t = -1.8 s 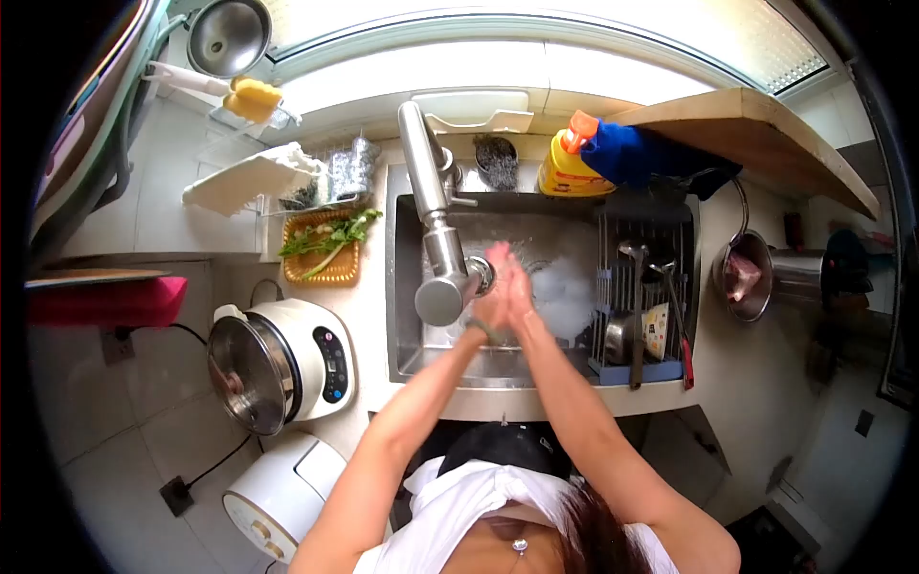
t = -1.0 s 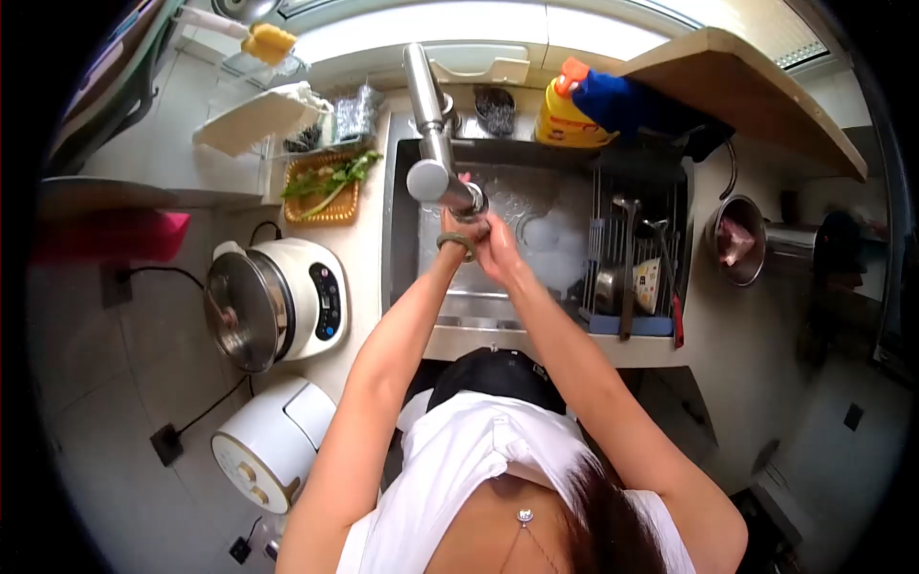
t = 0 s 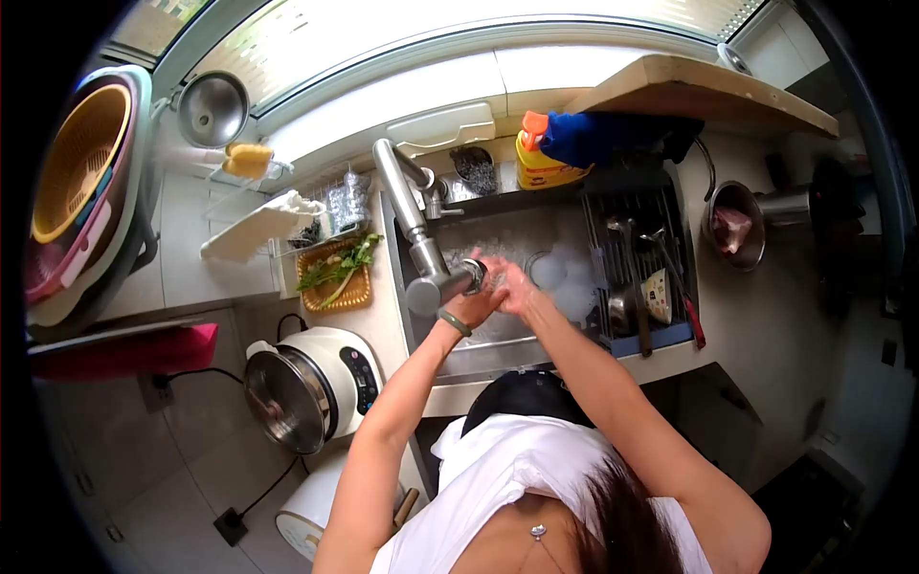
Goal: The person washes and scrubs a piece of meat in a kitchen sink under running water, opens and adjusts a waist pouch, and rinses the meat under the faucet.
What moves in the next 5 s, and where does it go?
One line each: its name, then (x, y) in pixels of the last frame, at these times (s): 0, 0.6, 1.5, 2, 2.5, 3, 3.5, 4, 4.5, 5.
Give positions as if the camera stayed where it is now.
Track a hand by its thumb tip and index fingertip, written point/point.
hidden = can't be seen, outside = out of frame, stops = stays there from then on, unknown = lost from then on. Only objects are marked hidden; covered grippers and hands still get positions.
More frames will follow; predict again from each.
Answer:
gray dishcloth: (492, 283) (478, 300) (492, 293) (492, 297) (488, 293) (491, 291) (499, 284) (493, 294) (496, 299) (498, 305)
left hand: (503, 287)/(499, 268) (449, 259)/(463, 269) (486, 280)/(492, 283) (473, 286)/(476, 290) (452, 299)/(451, 290) (449, 296)/(444, 288) (463, 312)/(460, 297) (489, 281)/(485, 270) (502, 276)/(497, 266) (463, 273)/(473, 278)
right hand: (498, 251)/(480, 260) (473, 277)/(477, 277) (497, 294)/(500, 276) (494, 291)/(489, 281) (529, 275)/(525, 268) (529, 272)/(525, 262) (513, 269)/(511, 260) (500, 264)/(488, 269) (487, 272)/(477, 269) (493, 288)/(486, 286)

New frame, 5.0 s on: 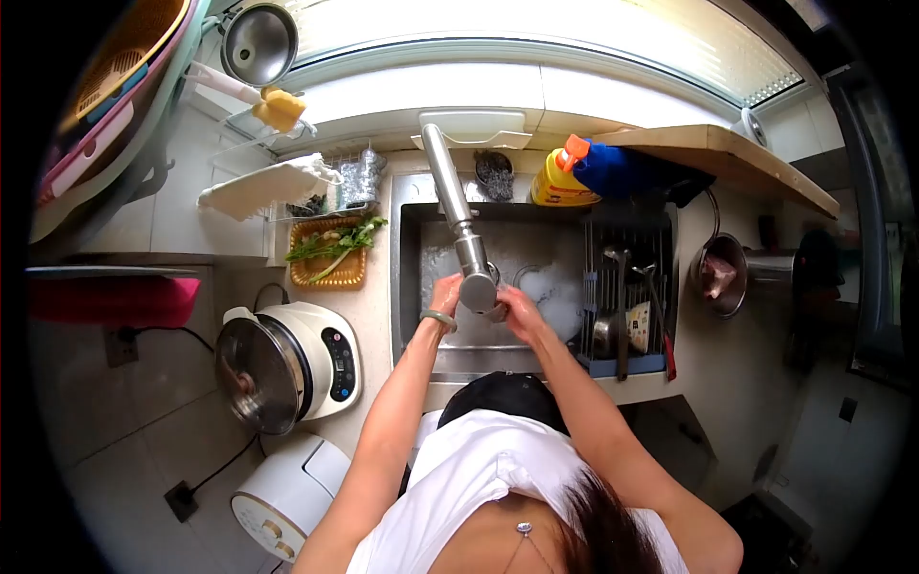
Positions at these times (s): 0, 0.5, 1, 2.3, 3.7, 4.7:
gray dishcloth: (495, 310) (481, 295) (502, 284) hidden (510, 277) hidden
left hand: (467, 273)/(474, 280) (486, 297)/(480, 288) (457, 286)/(452, 278) (504, 285)/(499, 269) (464, 297)/(454, 289) (482, 309)/(472, 293)
right hand: (494, 293)/(487, 290) (495, 288)/(488, 286) (532, 273)/(532, 267) (502, 262)/(482, 258) (545, 267)/(536, 266) (511, 231)/(505, 240)

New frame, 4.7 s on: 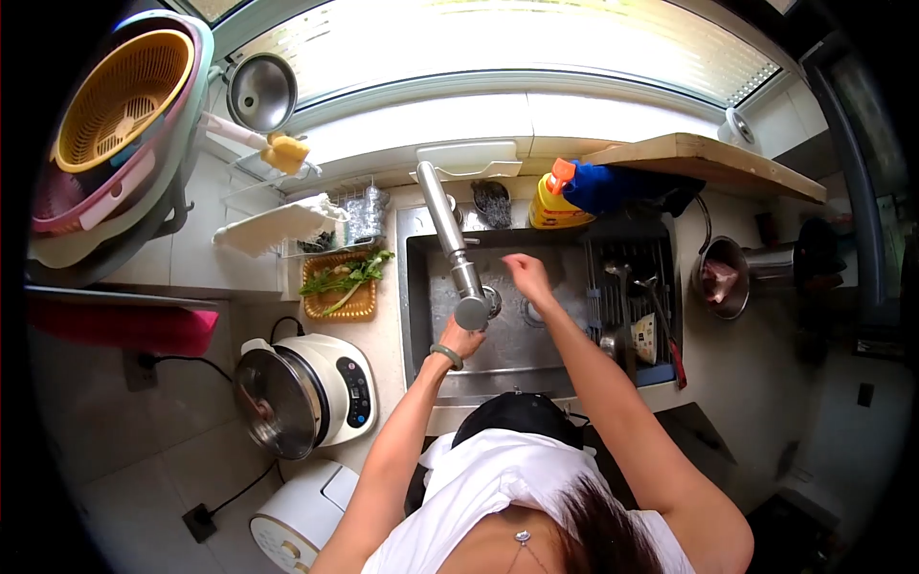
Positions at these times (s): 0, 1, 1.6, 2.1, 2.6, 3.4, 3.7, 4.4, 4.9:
gray dishcloth: hidden (497, 314) (504, 323) hidden hidden (516, 341) (519, 325) (543, 367) (564, 368)
left hand: (488, 333)/(478, 318) (497, 310)/(489, 306) (497, 321)/(490, 309) (500, 328)/(511, 314) (509, 343)/(501, 341) (520, 354)/(539, 319) (537, 336)/(538, 329) (561, 284)/(609, 319) (607, 288)/(606, 310)
right hand: (512, 256)/(507, 265) (521, 278)/(514, 276) (518, 295)/(489, 309) (498, 353)/(496, 343) (512, 334)/(515, 332) (508, 376)/(518, 368) (501, 347)/(510, 350) (555, 434)/(552, 406) (552, 402)/(566, 386)

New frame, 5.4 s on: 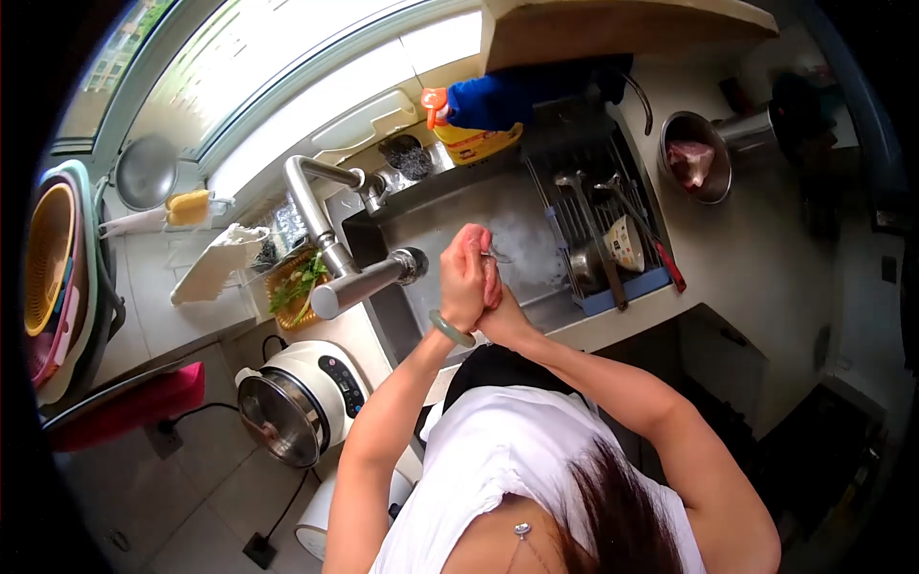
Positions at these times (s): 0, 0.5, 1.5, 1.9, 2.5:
gray dishcloth: (488, 273) (475, 276) (490, 274) (483, 289) (601, 284)
left hand: (475, 231)/(488, 252) (460, 243)/(472, 257) (475, 244)/(488, 257) (473, 279)/(460, 268) (456, 294)/(458, 280)
right hand: (462, 313)/(467, 307) (464, 306)/(471, 303) (473, 318)/(480, 314) (494, 290)/(489, 271) (626, 286)/(619, 273)

